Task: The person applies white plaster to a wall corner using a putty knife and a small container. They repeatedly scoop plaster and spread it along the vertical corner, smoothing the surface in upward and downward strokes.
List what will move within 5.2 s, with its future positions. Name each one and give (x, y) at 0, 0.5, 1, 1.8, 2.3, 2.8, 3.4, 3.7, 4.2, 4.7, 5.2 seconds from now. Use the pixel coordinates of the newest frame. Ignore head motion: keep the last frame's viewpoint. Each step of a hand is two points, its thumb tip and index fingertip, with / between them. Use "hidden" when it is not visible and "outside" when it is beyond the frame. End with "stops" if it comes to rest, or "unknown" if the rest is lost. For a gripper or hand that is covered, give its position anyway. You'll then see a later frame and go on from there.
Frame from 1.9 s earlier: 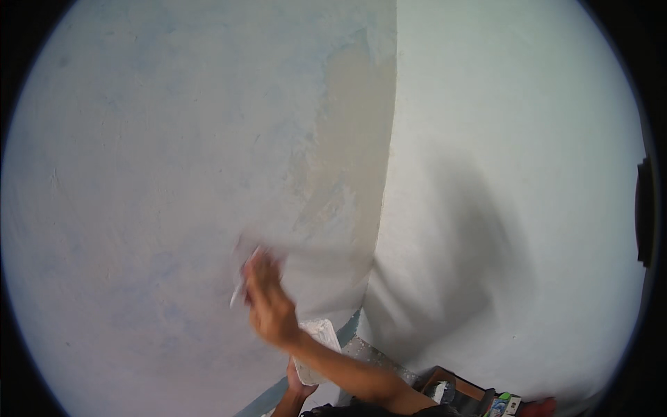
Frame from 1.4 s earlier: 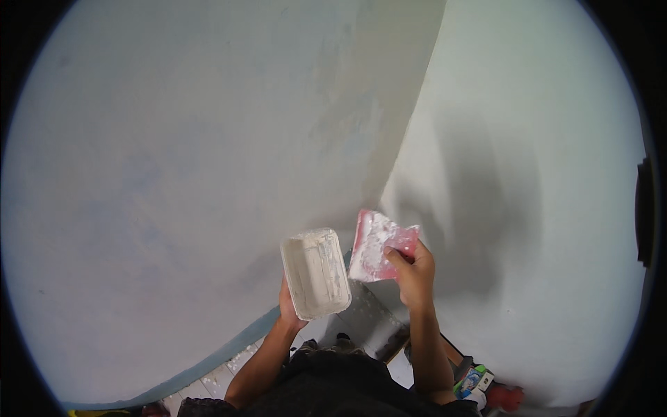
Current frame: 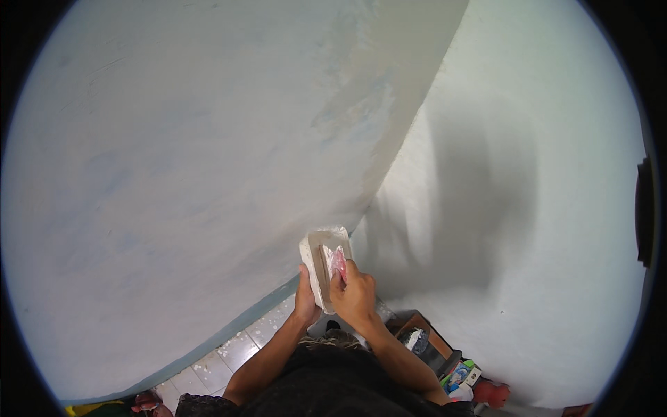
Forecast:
white rectangular plaster container: (325, 268) (323, 269) (316, 269) (270, 312) (252, 298) (247, 290) (240, 288) (240, 287) (240, 286) (264, 308) hidden
red plastic putty knife: (333, 266) (329, 270) (323, 270) (308, 229) (206, 224) (288, 202) (252, 211) (273, 172) (288, 201) (221, 273) (335, 221)
left hand: (300, 264)/(328, 257) (294, 260)/(325, 258) (289, 257)/(320, 259) (248, 300)/(272, 300) (233, 287)/(253, 290) (234, 277)/(251, 280) (224, 273)/(244, 279) unknown
right hand: (334, 272)/(339, 270) (332, 267)/(337, 265) (332, 267)/(333, 261) (300, 251)/(312, 224) (212, 242)/(211, 221) (281, 207)/(288, 199) (238, 228)/(254, 205) (264, 195)/(279, 171) (276, 203)/(285, 192) (222, 281)/(224, 250) (331, 228)/(334, 212)

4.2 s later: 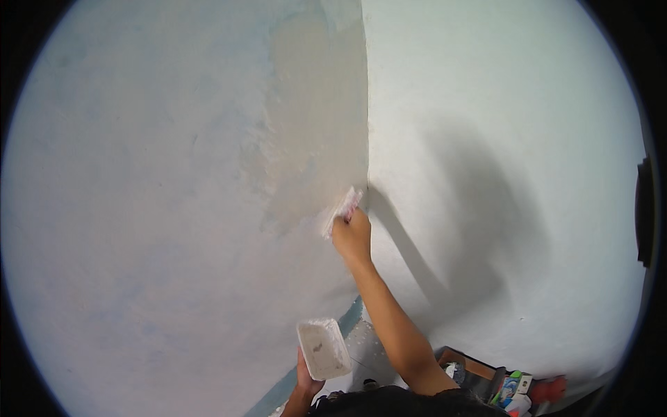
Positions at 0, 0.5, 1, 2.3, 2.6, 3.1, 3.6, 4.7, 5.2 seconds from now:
white rectangular plaster container: (323, 349) (362, 348) hidden (382, 345) (382, 342) (391, 341) (389, 341) (388, 341) (395, 337)
red plastic putty knife: (345, 211) (360, 285) (410, 176) (406, 226) (383, 175) (415, 204) (367, 299) (446, 160) (428, 124)
left hand: (296, 347)/(318, 338) (334, 347)/(354, 335) unknown
right hand: (336, 218)/(335, 208) (360, 299)/(355, 252) (407, 188)/(410, 166) (402, 237)/(397, 229) (377, 201)/(390, 164) (412, 210)/(408, 201) (381, 319)/(370, 285) (445, 175)/(444, 179) (425, 145)/(430, 121)

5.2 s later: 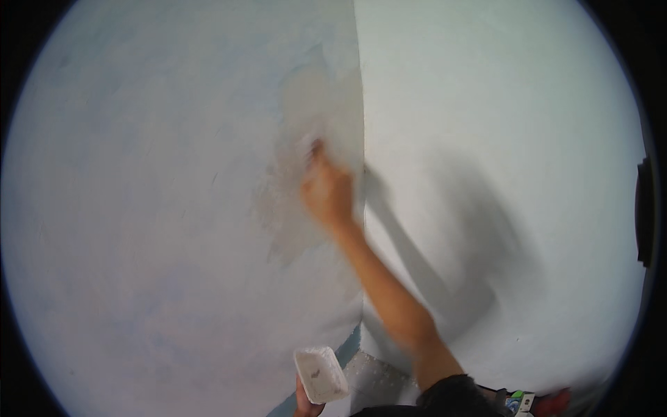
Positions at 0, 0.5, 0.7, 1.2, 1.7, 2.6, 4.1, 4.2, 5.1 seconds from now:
white rectangular plaster container: (325, 374) (334, 372) (338, 371) (351, 365) (351, 365) (347, 373) (340, 371) (338, 371) (343, 363)
red plastic putty knife: (312, 152) (393, 98) (384, 96) (321, 183) (332, 105) (396, 152) (344, 282) (356, 265) (343, 333)
right hand: (308, 175)/(316, 148) (386, 111)/(387, 117) (377, 107)/(378, 102) (319, 208)/(322, 209) (338, 129)/(337, 106) (394, 163)/(393, 156) (340, 296)/(338, 275) (352, 280)/(352, 261) (347, 344)/(342, 332)

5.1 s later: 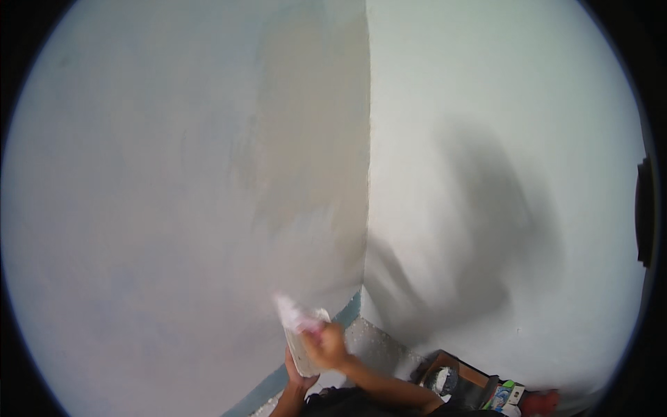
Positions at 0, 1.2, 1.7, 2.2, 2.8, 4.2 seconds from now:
white rectangular plaster container: (308, 346) (340, 324) (330, 320) (325, 317) (334, 317) (311, 356)
red plastic putty knife: (297, 316) (351, 316) (352, 315) (344, 315) (343, 316) (342, 281)
left hand: (288, 343)/(307, 333) (314, 316)/(339, 314) (305, 312)/(332, 308) (300, 311)/(327, 307) (310, 309)/(336, 308) (296, 352)/(310, 347)
right hand: (301, 331)/(296, 315) (353, 315)/(358, 308) (357, 315)/(358, 307) (348, 316)/(353, 312) (345, 318)/(351, 312) (336, 295)/(344, 278)

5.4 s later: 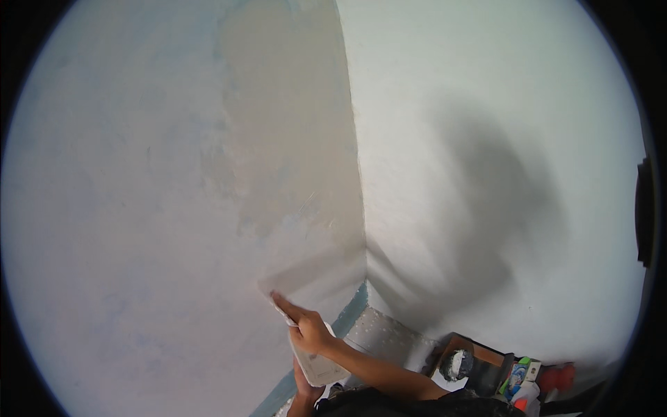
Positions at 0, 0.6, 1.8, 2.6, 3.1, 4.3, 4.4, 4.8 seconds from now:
white rectangular plaster container: (319, 355) (302, 363) (318, 352) (321, 349) (324, 346) (324, 341) stops
red plastic putty knife: (277, 303) (290, 230) (360, 207) (347, 221) (317, 259) (351, 224) (369, 170) (333, 160)
left hand: (296, 354)/(312, 343) (281, 361)/(297, 351) (295, 354)/(310, 342) (299, 351)/(314, 339) (302, 346)/(317, 335) (302, 345)/(316, 333) stops
right hand: (289, 321)/(276, 295) (297, 251)/(301, 218) (358, 216)/(357, 194) (348, 237)/(349, 214) (325, 270)/(323, 239) (348, 239)/(348, 214) (367, 183)/(367, 168) (331, 177)/(334, 145)

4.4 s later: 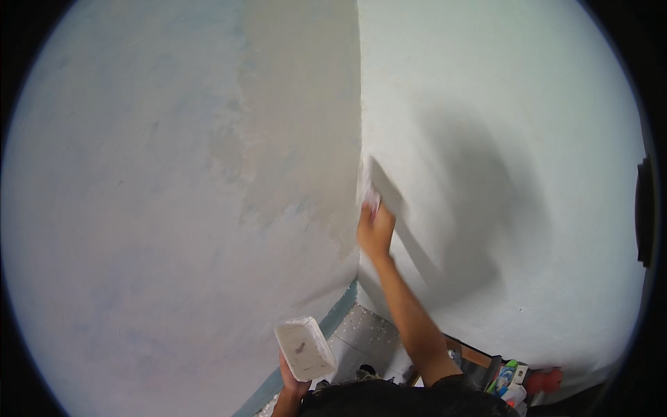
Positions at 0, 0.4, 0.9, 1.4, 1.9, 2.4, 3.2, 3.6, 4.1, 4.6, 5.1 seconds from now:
white rectangular plaster container: (304, 348) (302, 348) (301, 348) (307, 342) (303, 346) (311, 342) (297, 301) (322, 297) (325, 294) (289, 294) (281, 318)
red plastic putty knife: (369, 192) (324, 181) (367, 187) (302, 185) (381, 183) (295, 270) (342, 292) (343, 287) (343, 295) (328, 300) (318, 207)
left hand: (283, 348)/(299, 338) (281, 347)/(298, 337) (279, 345)/(297, 336) (286, 342)/(303, 332) (281, 345)/(298, 335) (287, 340)/(306, 329) (264, 296)/(297, 283) (283, 292)/(322, 280) (285, 289)/(326, 277) (258, 300)/(291, 284) (243, 314)/(277, 303)
right hand: (364, 207)/(366, 188) (321, 199)/(326, 164) (361, 196)/(366, 180) (302, 204)/(314, 168) (379, 189)/(383, 174) (299, 284)/(296, 258) (346, 291)/(349, 279) (349, 286)/(355, 273) (347, 294)/(353, 281) (333, 296)/(338, 285) (315, 223)/(324, 205)

